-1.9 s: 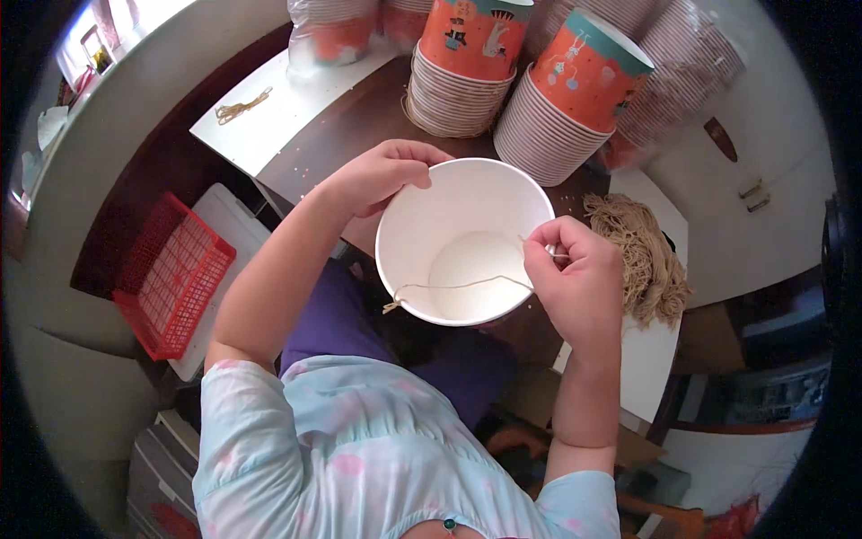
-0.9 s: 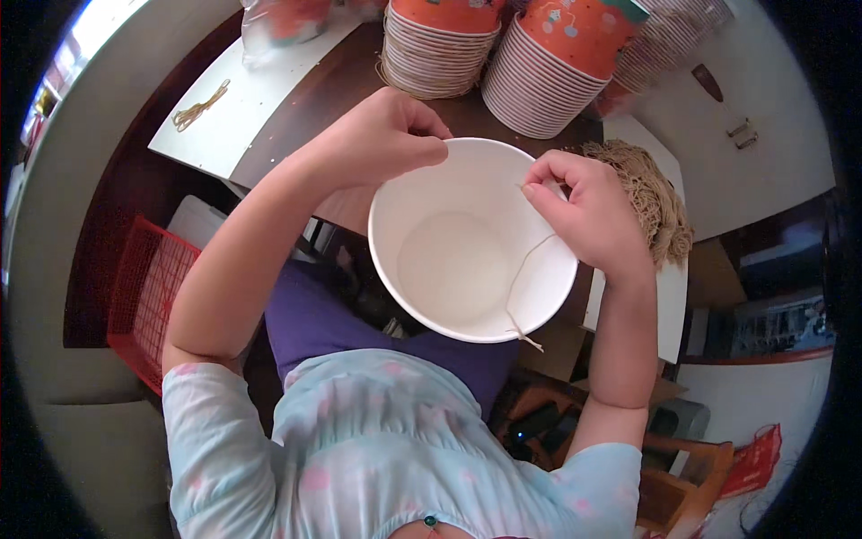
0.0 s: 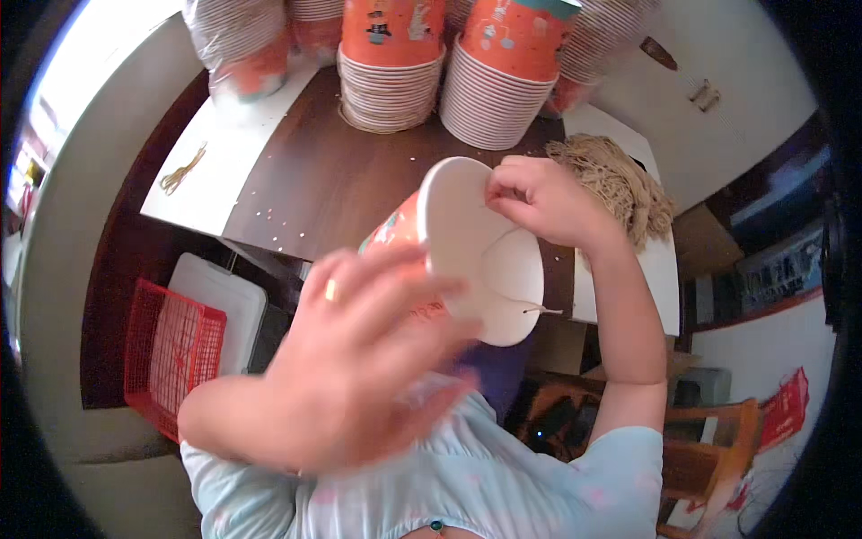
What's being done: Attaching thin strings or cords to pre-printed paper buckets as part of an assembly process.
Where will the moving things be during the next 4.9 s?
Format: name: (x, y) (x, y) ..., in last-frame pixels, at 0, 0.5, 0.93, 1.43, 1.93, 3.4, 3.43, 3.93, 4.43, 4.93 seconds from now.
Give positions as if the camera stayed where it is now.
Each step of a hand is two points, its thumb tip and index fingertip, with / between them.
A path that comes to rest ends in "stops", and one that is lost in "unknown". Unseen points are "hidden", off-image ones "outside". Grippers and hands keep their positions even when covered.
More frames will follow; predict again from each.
orange printed paper bucket: (465, 252) (482, 216) (486, 207) (486, 207) (483, 212) (478, 167) (475, 165) (492, 221) (509, 214) (485, 217)
thin tan string: (485, 267) (526, 223) (495, 237) (519, 252) (492, 244) (470, 209) (468, 209) (457, 235) (434, 221) (420, 271)
left hand: (454, 362)/(466, 310) (647, 464)/(723, 420) (410, 507)/(500, 506) (391, 151)/(403, 138) (418, 160)/(430, 159) (402, 204)/(411, 214) (409, 196)/(420, 210) (422, 225)/(431, 225) (428, 224)/(431, 227) (403, 258)/(407, 252)
right hand: (504, 202)/(504, 195) (523, 163)/(524, 157) (483, 169)/(486, 172) (460, 177)/(462, 183) (448, 176)/(450, 183) (517, 240)/(515, 223) (513, 235)/(511, 220) (475, 185)/(481, 178) (448, 240)/(451, 212) (430, 280)/(442, 275)

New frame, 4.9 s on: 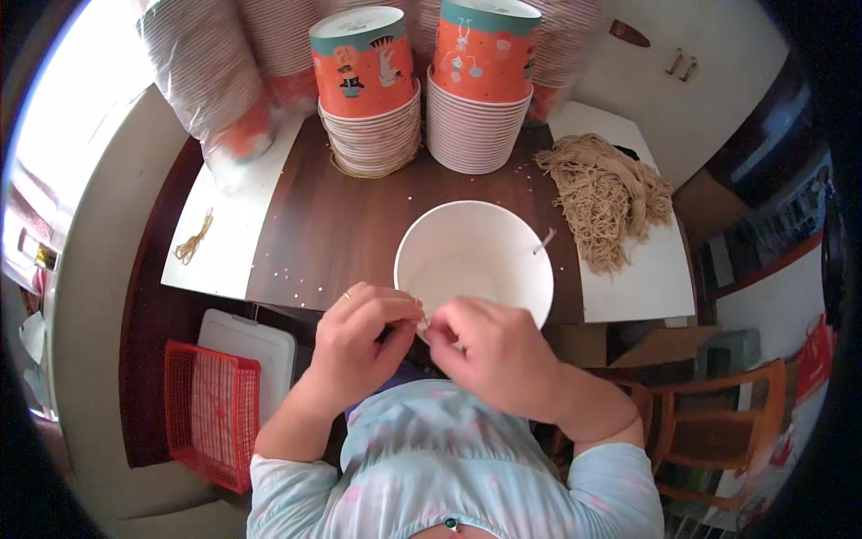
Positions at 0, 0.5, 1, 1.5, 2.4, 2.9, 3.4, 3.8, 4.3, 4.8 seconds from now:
orange printed paper bucket: (474, 267) (537, 249) (448, 206) (419, 210) (435, 207) (422, 208) (410, 216) (415, 215) (423, 219) (423, 246)
thin tan string: (426, 323) (518, 259) (460, 272) (419, 274) (426, 249) (423, 261) (414, 275) (429, 274) (440, 268) (437, 253)
left hand: (409, 312)/(411, 308) (474, 287)/(471, 281) (456, 285)/(455, 279) (417, 287)/(416, 287) (411, 288)/(408, 288) (418, 292)/(413, 281) (403, 286)/(403, 283) (399, 297)/(409, 254) (421, 271)/(418, 264) (406, 228)/(407, 234)
right hand: (436, 331)/(446, 325) (492, 309)/(499, 308) (478, 280)/(481, 272) (441, 285)/(420, 279) (435, 279)/(417, 277) (438, 281)/(420, 277) (441, 276)/(435, 277) (441, 291)/(442, 290) (477, 271)/(492, 248) (472, 273)/(482, 274)

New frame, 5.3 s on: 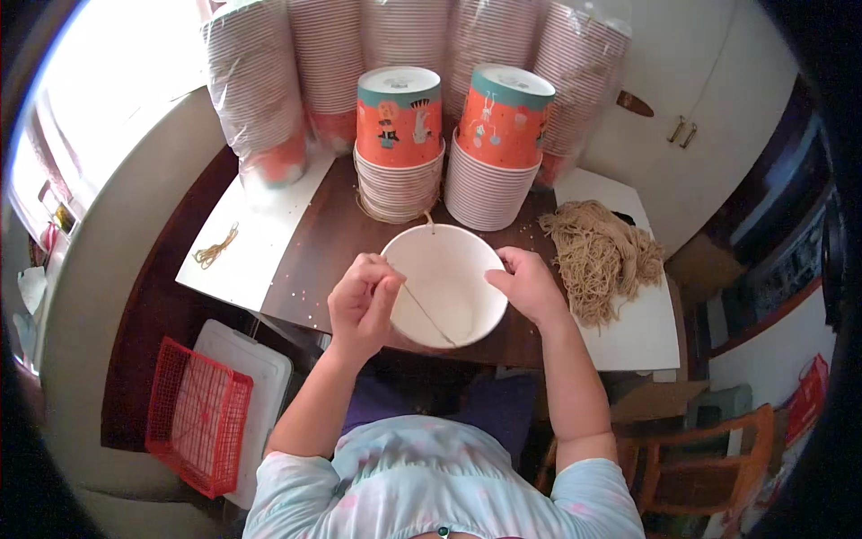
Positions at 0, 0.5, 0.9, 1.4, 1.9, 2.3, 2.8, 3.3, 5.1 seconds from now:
orange printed paper bucket: (443, 286) (386, 246) (359, 78) (393, 117) stops
orange printed paper bucket: (505, 116) (505, 116) (505, 116) (505, 116) (498, 114) outside (469, 252) (456, 268) (456, 259)
thin tan string: (426, 314) (292, 245) (363, 180) (381, 211) hidden hidden hidden hidden hidden
left hand: (396, 281)/(397, 281) (359, 276)/(376, 245) (335, 138)/(361, 134) (388, 210)/(394, 207) (428, 216)/(425, 206) (477, 201)/(458, 176) (437, 313)/(433, 293) (431, 324)/(433, 296) (498, 308)/(499, 323)
right hand: (483, 270)/(493, 248) (428, 281)/(468, 186) (373, 81)/(398, 15) (386, 118)/(399, 80) (501, 102)/(515, 86) outside (557, 276)/(557, 270) (561, 252)/(564, 245) (529, 310)/(531, 240)

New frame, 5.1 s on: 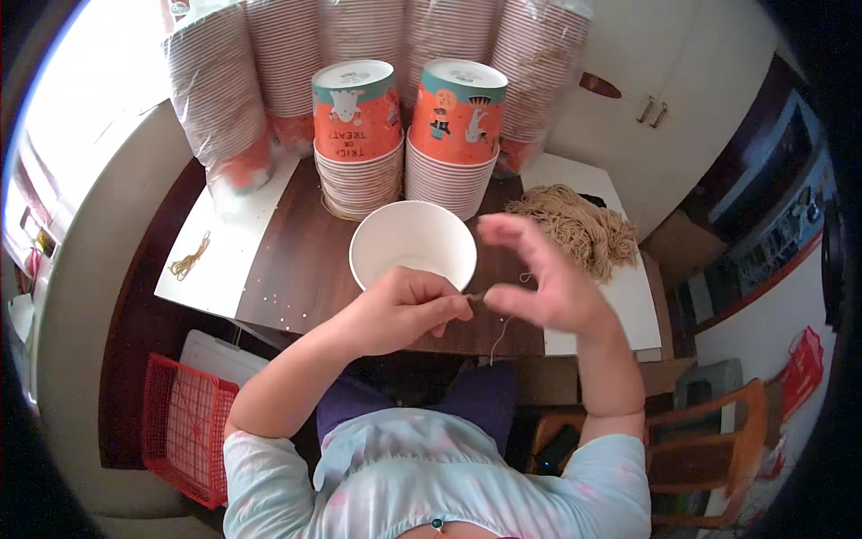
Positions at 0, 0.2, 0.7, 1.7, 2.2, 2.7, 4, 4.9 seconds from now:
orange printed paper bucket: (412, 251) (412, 251) (412, 251) (412, 251) (418, 267) (431, 301) (452, 286) (460, 288)
thin tan string: (502, 327) (460, 360) (449, 319) (460, 342) (494, 319) (452, 253) (484, 351) (478, 349)
left hand: (456, 298)/(460, 312) (454, 312)/(456, 334) (435, 302)/(448, 330) (406, 323)/(402, 305) (449, 232)/(466, 213) (405, 250)/(417, 246) (394, 246)/(403, 244) (395, 251)/(401, 245)
right hand: (487, 297)/(486, 227) (453, 335)/(437, 293) (463, 323)/(463, 312) (469, 319)/(473, 316) (477, 266)/(482, 265) (456, 252)/(460, 247) (424, 251)/(428, 257) (423, 252)/(427, 255)

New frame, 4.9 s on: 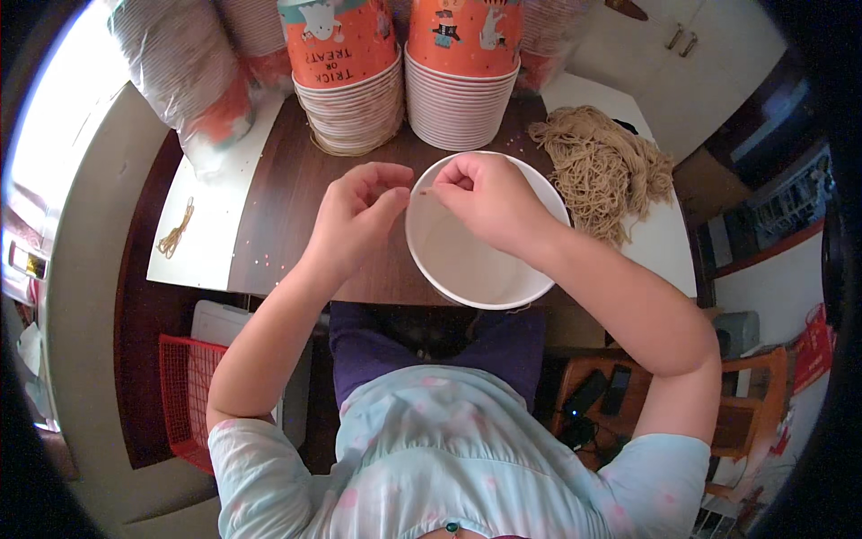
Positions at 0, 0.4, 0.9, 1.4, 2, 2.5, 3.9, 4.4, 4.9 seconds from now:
orange printed paper bucket: (486, 233) (491, 232) (491, 232) (481, 227) (483, 227) (494, 224) (492, 223) (503, 224) (505, 222)
thin tan string: (512, 310) (443, 210) (440, 220) (517, 307) (510, 307) (522, 304) (443, 216) (420, 274) (436, 260)
left hand: (403, 191)/(409, 183) (432, 205)/(434, 214) (426, 222)/(423, 219) (394, 196)/(399, 182) (401, 198)/(407, 186) (411, 211)/(411, 202) (409, 196)/(406, 193) (397, 227)/(402, 222) (420, 237)/(425, 228)
right hand: (438, 191)/(443, 194) (453, 212)/(455, 207) (447, 223)/(448, 221) (438, 196)/(441, 202) (430, 194)/(435, 199) (430, 204)/(434, 207) (458, 201)/(474, 205) (432, 326)/(438, 322) (445, 267)/(464, 250)

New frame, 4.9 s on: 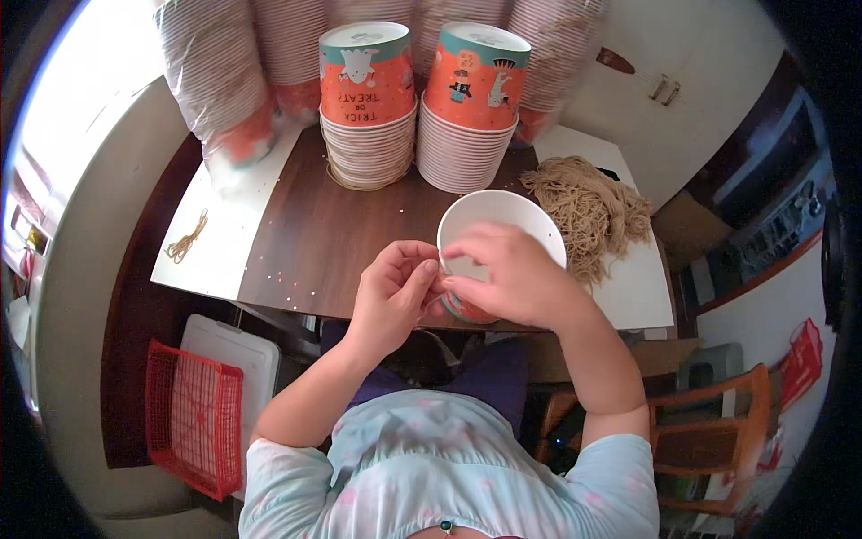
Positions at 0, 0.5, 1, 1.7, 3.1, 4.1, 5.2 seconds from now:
orange printed paper bucket: (500, 251) (488, 262) (416, 217) (410, 222) (411, 220) (409, 223) (444, 232)
thin tan string: (442, 280) (441, 304) (424, 286) (429, 286) (432, 283) (445, 336) (397, 261)
left hand: (429, 261)/(432, 254) (425, 301)/(429, 278) (424, 290)/(410, 278) (419, 300)/(421, 290) (424, 297)/(426, 287) (446, 389)/(453, 385) (407, 209)/(437, 242)
right hand: (450, 285)/(466, 272) (450, 332)/(451, 321) (435, 293)/(420, 283) (439, 285)/(430, 288) (449, 277)/(442, 280) (439, 287)/(437, 279) (420, 251)/(406, 226)

